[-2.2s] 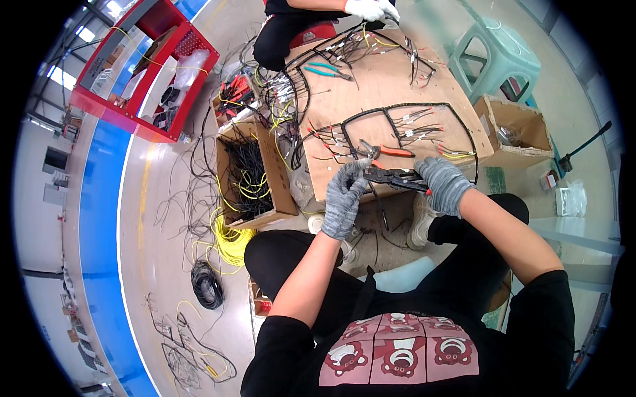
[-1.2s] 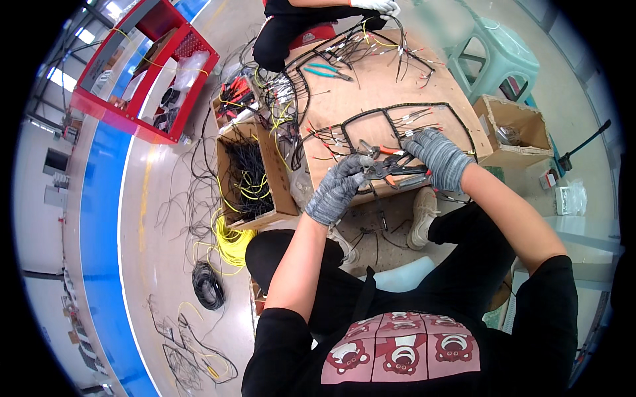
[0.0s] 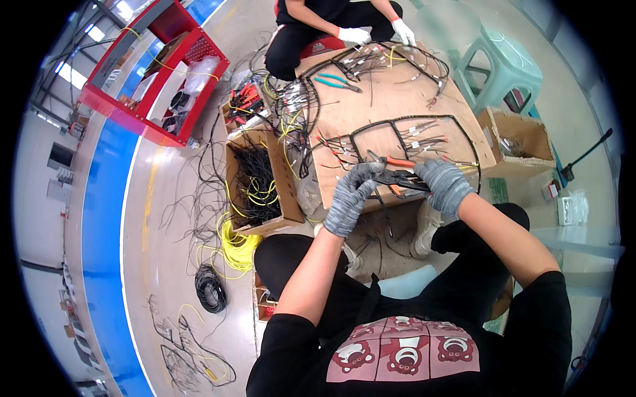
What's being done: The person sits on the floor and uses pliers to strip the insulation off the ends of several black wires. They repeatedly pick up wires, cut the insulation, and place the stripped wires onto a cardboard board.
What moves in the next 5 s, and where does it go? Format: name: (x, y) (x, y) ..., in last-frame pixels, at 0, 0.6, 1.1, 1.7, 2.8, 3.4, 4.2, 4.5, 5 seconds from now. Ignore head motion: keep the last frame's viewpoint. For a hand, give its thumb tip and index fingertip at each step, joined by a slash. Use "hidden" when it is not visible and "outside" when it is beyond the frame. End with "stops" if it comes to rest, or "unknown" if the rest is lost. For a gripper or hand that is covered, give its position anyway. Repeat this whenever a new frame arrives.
black crimping pliers with red handles: (400, 179) (398, 189) (396, 200) (437, 180) (476, 137) (474, 135) (485, 151) stops
black branched wire harness with yellow lead: (393, 121) (392, 122) (389, 124) (394, 122) (392, 120) (392, 120) (392, 122) (391, 110) (419, 54)
left hand: (376, 183)/(377, 167) (383, 183)/(386, 168) (381, 182)/(381, 167) (376, 197)/(376, 182) (374, 232)/(372, 221) (362, 155)/(362, 142) (310, 165)/(307, 162) (293, 145)/(291, 143) (252, 84)/(251, 80)
right hand: (429, 188)/(421, 171) (428, 193)/(421, 180) (424, 193)/(422, 182) (443, 194)/(434, 170) (474, 145)/(486, 129) (477, 147)/(486, 132) (471, 148)/(472, 127) (471, 125)/(469, 124) (521, 102)/(516, 103)

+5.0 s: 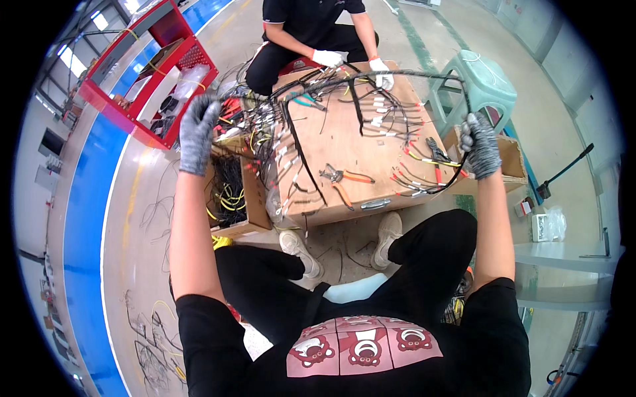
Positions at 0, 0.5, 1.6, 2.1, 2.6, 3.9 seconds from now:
black branched wire harness with yellow lead: (353, 77) (336, 10) (394, 213) (364, 265) (441, 223) (302, 257)
left hand: (217, 104)/(216, 101) (125, 53)/(129, 47) (379, 233)/(384, 211) (329, 231)/(338, 199) (244, 170)/(245, 164) (127, 185)/(133, 185)
right hand: (471, 116)/(466, 117) (516, 100)/(502, 97) (435, 232)/(427, 188) (468, 263)/(454, 242) (536, 247)/(528, 225) (547, 237)/(540, 215)

